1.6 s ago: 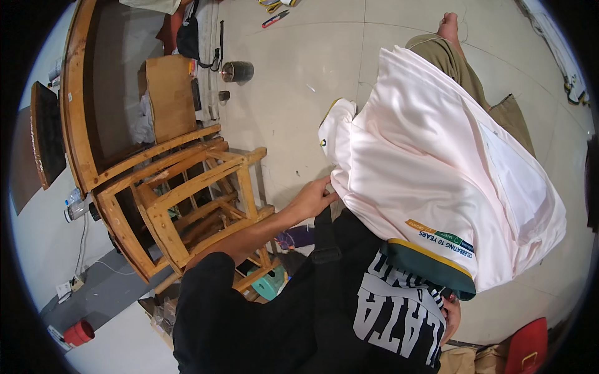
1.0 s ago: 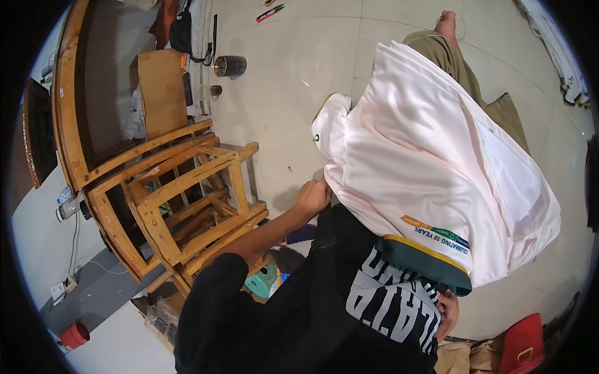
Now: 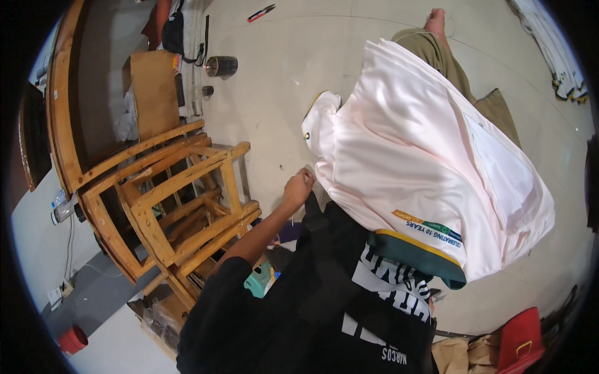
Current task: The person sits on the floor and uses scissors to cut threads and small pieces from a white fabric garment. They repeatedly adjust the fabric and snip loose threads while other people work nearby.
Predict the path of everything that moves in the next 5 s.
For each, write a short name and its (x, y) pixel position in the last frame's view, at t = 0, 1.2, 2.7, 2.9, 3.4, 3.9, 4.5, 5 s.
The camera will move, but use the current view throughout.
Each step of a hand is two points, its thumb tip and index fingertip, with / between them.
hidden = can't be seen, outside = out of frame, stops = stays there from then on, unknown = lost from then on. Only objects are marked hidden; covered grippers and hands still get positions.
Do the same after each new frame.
red-handled thread snips: hidden hidden (444, 288) (501, 299) (519, 249) stops
left hand: (314, 176)/(309, 175) (313, 175)/(313, 173) (299, 170)/(295, 164) (396, 120)/(391, 112) (495, 233)/(514, 209) (470, 211)/(473, 187) (502, 224)/(517, 210) (524, 207)/(541, 192)
right hand: (432, 286)/(430, 288) (443, 276)/(436, 274) (446, 279)/(442, 284) (502, 286)/(502, 285) (520, 234)/(518, 232) (522, 231)/(521, 234) (523, 232)/(518, 231) (517, 230)/(516, 229)

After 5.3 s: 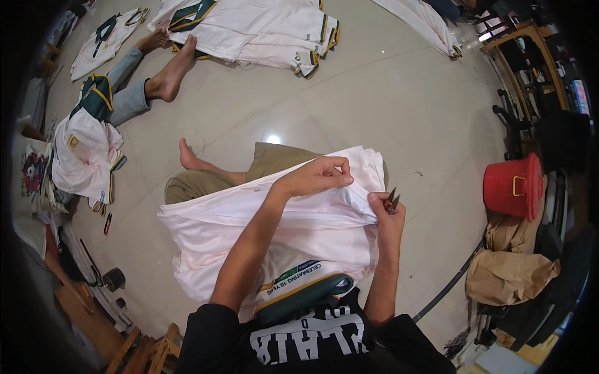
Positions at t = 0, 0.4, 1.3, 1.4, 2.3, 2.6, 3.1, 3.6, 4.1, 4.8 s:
red-handled thread snips: (390, 203) (386, 187) (387, 193) (386, 193) (384, 192) (383, 191) (379, 189) (379, 189) (394, 173) (375, 177)
left hand: (350, 183)/(346, 183) (357, 171)/(376, 159) (363, 165)/(378, 152) (362, 167)/(379, 153) (364, 170)/(384, 158) (365, 169)/(383, 157) (365, 167)/(378, 159) (366, 166)/(377, 160) (363, 165)/(374, 164) (336, 151)/(338, 141)
right hand: (371, 197)/(371, 199) (378, 193)/(390, 179) (379, 201)/(385, 183) (378, 201)/(385, 184) (377, 199)/(383, 184) (378, 198)/(383, 186) (373, 199)/(379, 182) (373, 195)/(377, 183) (396, 172)/(392, 163) (363, 177)/(363, 177)

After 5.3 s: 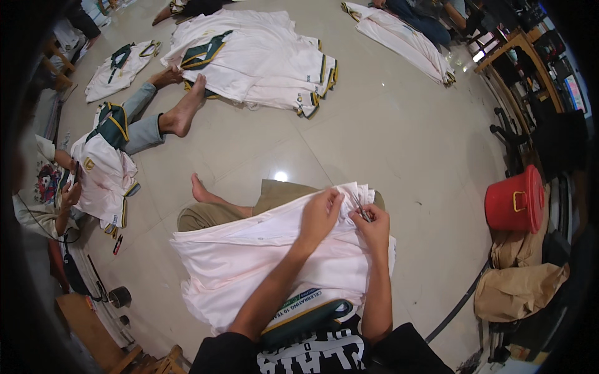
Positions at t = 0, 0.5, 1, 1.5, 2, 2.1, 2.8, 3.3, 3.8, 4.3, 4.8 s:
white polo shirt with green collar: (281, 256) (274, 263) (273, 261) (290, 271) (264, 276) (265, 273) (264, 280) (273, 276) stops
red-handled thread snips: (362, 210) (384, 211) (376, 226) (400, 212) (255, 204) (252, 211) (220, 221) (230, 229) (236, 222) (240, 226) (243, 223)
left hand: (341, 198)/(338, 199) (337, 204)/(341, 209) (323, 197)/(340, 198) (299, 278)/(294, 259) (205, 255)/(188, 255) (210, 256)/(187, 256) (187, 260)/(196, 250) (204, 247)/(202, 246) (204, 241)/(210, 233) (223, 232)/(218, 232) (209, 224)/(210, 228)
right hand: (351, 214)/(356, 214) (378, 207)/(374, 215) (369, 214)/(371, 223) (385, 213)/(394, 221) (244, 210)/(251, 229) (245, 209)/(251, 228) (217, 221)/(206, 230) (216, 239)/(212, 238) (220, 228)/(220, 228) (223, 228)/(225, 228) (234, 233)/(242, 219)

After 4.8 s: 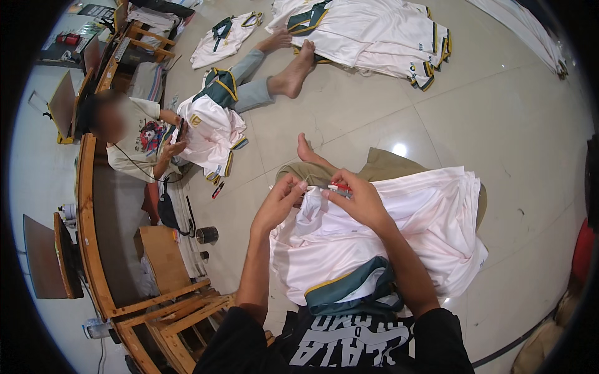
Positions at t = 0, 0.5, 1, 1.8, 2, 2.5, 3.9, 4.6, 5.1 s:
red-handled thread snips: (337, 188) (329, 194) (328, 194) (347, 184) (359, 169) (346, 176) (330, 190) (341, 182) (345, 180)
left hand: (303, 183)/(303, 188) (303, 180)/(305, 188) (307, 181)/(307, 182) (309, 172)/(305, 170) (307, 128)/(300, 113) (302, 191)/(301, 191) (295, 193)/(294, 185) (294, 192)/(295, 185) (318, 213)/(308, 198)
right hand: (325, 196)/(338, 184) (324, 204)/(332, 194) (322, 203)/(330, 195) (335, 192)/(344, 183) (350, 173)/(358, 171) (336, 183)/(345, 173) (320, 198)/(329, 187) (326, 182)/(333, 181) (327, 182)/(331, 193)

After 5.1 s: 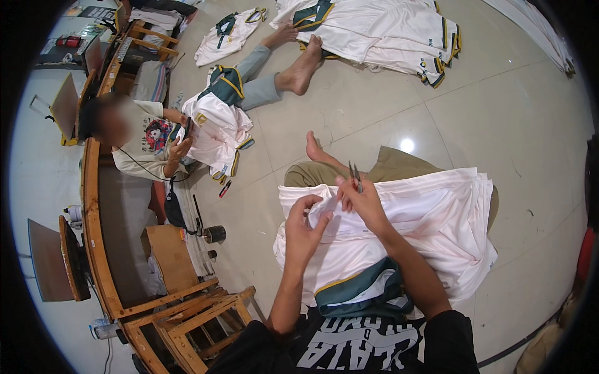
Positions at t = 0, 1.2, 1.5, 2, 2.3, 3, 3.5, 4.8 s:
red-handled thread snips: (357, 180) (358, 180) (360, 179) (362, 177) (362, 175) (358, 188) (353, 193) (355, 187)
left hand: (329, 214)/(318, 199) (340, 199)/(338, 194) (325, 177)/(325, 182) (344, 192)/(336, 185) (335, 181)/(328, 185) (333, 177)/(331, 183) (335, 180)/(334, 185) (330, 187)/(329, 187)
right hand: (338, 182)/(342, 193) (351, 211)/(361, 197) (355, 205)/(365, 194) (356, 203)/(364, 193) (356, 200)/(364, 191) (350, 197)/(363, 188) (349, 203)/(361, 195) (342, 197)/(350, 199)

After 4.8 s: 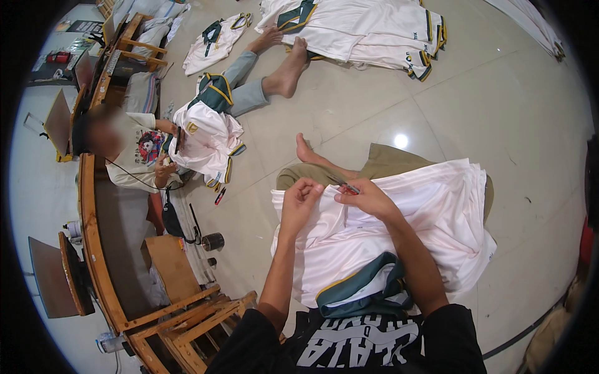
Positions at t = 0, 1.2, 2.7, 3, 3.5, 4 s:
white polo shirt with green collar: (370, 238) (367, 239) (368, 237) (376, 240) (370, 268) (371, 255)
red-handled thread snips: (347, 187) (351, 190) (363, 174) (470, 203) (515, 271) (516, 131)
left hand: (321, 188)/(321, 189) (310, 165)/(307, 163) (279, 220)/(287, 213) (264, 223)/(260, 204) (247, 276)/(250, 266) (336, 163)/(338, 151)
right hand: (334, 198)/(343, 199) (346, 201)/(353, 191) (351, 173)/(351, 173) (457, 189)/(458, 188) (496, 277)/(507, 261) (496, 124)/(492, 129)

